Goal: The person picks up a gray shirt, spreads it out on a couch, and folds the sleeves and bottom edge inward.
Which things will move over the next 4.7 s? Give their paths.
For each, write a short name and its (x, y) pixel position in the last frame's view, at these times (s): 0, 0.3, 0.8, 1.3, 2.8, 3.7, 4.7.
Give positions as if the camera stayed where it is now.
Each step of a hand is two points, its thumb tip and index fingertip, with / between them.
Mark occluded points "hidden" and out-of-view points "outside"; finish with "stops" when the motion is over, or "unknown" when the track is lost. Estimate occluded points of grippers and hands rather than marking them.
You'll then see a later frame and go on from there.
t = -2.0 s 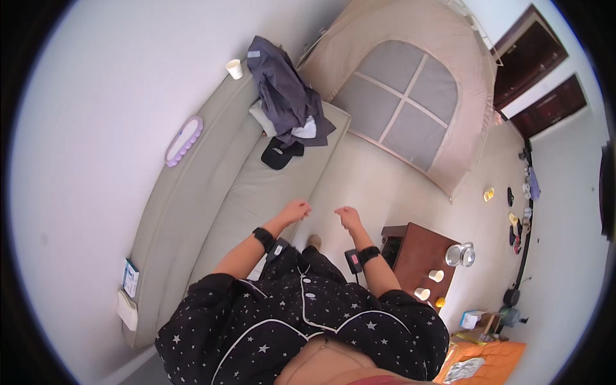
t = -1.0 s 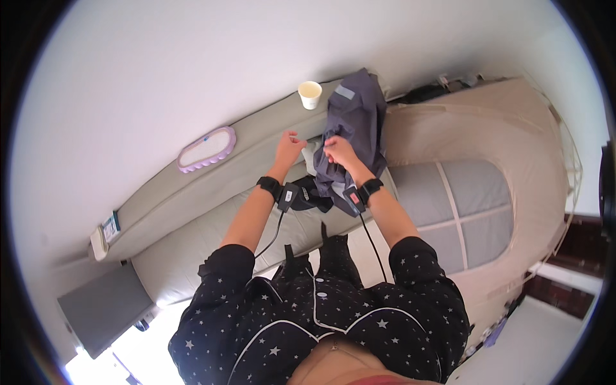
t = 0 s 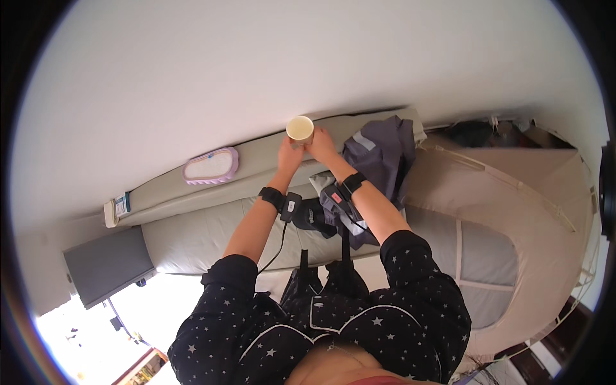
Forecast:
gray button-up shirt: (375, 168) (381, 189) (387, 245) (267, 343) (199, 380) (198, 368) (206, 384)
white paper cup: (300, 131) (369, 342) stops
left hand: (303, 145)/(292, 136) (310, 171)/(294, 157) (355, 249)/(349, 229) (237, 340)/(239, 331) (179, 369)/(175, 369) (179, 370)/(168, 362) (184, 377)/(176, 368)
right hand: (303, 145)/(309, 128) (378, 148)/(382, 142) (356, 249)/(361, 244) (278, 338)/(283, 341) (182, 379)/(176, 376) (200, 361)/(188, 354) (175, 375)/(167, 373)

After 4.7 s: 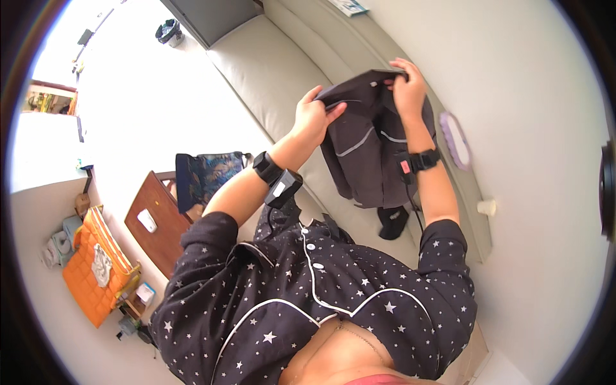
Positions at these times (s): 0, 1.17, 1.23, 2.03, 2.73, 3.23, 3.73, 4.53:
gray button-up shirt: (368, 142) (298, 89) (296, 89) (293, 85) (290, 88) stops
left hand: (320, 109)/(319, 91) (265, 96)/(264, 98) (264, 94)/(263, 95) (265, 87)/(265, 87) (264, 85)/(266, 81) (268, 85)/(266, 85) stops
right hand: (392, 76)/(385, 62) (297, 95)/(296, 94) (295, 95)/(294, 94) (281, 76)/(286, 76) (265, 85)/(270, 87) (282, 79)/(286, 82) (278, 88)/(282, 89) (279, 92)/(285, 89)

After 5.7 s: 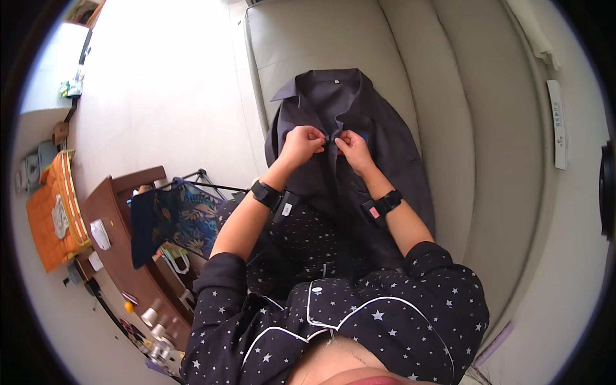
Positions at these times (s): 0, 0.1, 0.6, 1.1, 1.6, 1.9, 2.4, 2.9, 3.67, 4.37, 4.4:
left hand: (320, 137)/(321, 137) (319, 137)/(320, 136) (320, 141)/(321, 137) (318, 139)/(319, 136) (320, 137)/(320, 133) (323, 136)/(316, 133) (313, 129)/(309, 130) (316, 132)/(313, 125) (316, 168)/(316, 161) (324, 157)/(320, 152) (324, 158)/(321, 153)
right hand: (334, 138)/(333, 137) (333, 137)/(333, 135) (326, 140)/(333, 147) (327, 138)/(324, 140) (326, 139)/(324, 139) (323, 139)/(323, 139) (321, 134)/(320, 136) (324, 135)/(324, 138) (342, 170)/(344, 165) stops

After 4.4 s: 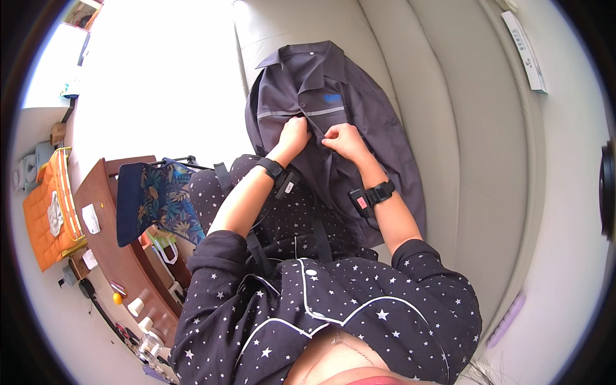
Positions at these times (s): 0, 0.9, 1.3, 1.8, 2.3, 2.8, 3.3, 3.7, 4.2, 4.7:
left hand: (307, 131)/(304, 127) (307, 142)/(304, 141) (307, 139)/(306, 138) (310, 135)/(306, 135) (307, 132)/(300, 132) (308, 130)/(299, 131) (319, 145)/(305, 146) (317, 142)/(306, 140) (313, 139)/(312, 141) (317, 138)/(318, 141)
right hand: (324, 142)/(327, 138) (312, 139)/(313, 139) (314, 140)/(313, 141) (312, 138)/(314, 139) (309, 138)/(311, 140) (314, 136)/(314, 139) (316, 136)/(316, 139) (316, 138)/(317, 141) (320, 137)/(320, 136) (332, 152)/(334, 145)

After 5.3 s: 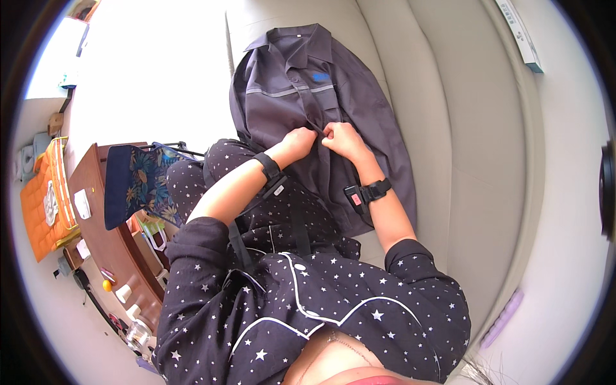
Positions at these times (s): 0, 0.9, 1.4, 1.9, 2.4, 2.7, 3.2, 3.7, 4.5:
left hand: (308, 146)/(312, 140) (311, 164)/(309, 161) (315, 165)/(312, 164) (308, 151)/(306, 148) (304, 134)/(302, 134) (305, 139)/(302, 135) (316, 142)/(315, 139) (315, 140)/(313, 140) (315, 136)/(312, 146)
right hand: (328, 140)/(327, 133) (328, 158)/(332, 157) (325, 164)/(327, 166) (327, 145)/(329, 149) (323, 121)/(326, 122) (325, 137)/(332, 137) (325, 143)/(329, 144) (326, 142)/(323, 142) (319, 146)/(320, 147)

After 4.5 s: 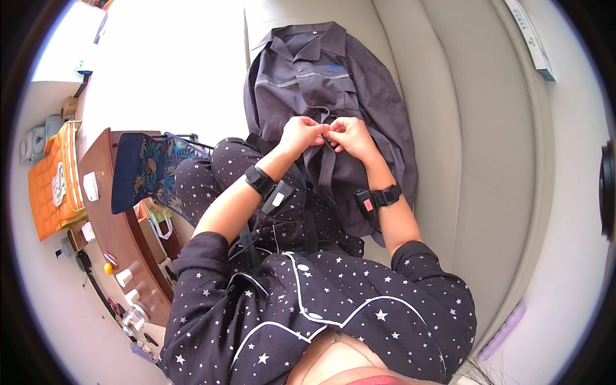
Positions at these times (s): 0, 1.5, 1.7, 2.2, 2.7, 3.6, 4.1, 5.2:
left hand: (324, 124)/(321, 134) (320, 133)/(314, 135) (323, 130)/(314, 132) (323, 145)/(324, 147) (309, 160)/(307, 159) (315, 181)/(309, 172) (312, 153)/(300, 144) (320, 163)/(318, 160)
right hand: (327, 133)/(329, 134) (328, 132)/(330, 137) (324, 137)/(332, 139) (349, 142)/(356, 145) (363, 141)/(365, 139) (363, 126)/(365, 123) (336, 146)/(341, 142) (331, 160)/(331, 158)

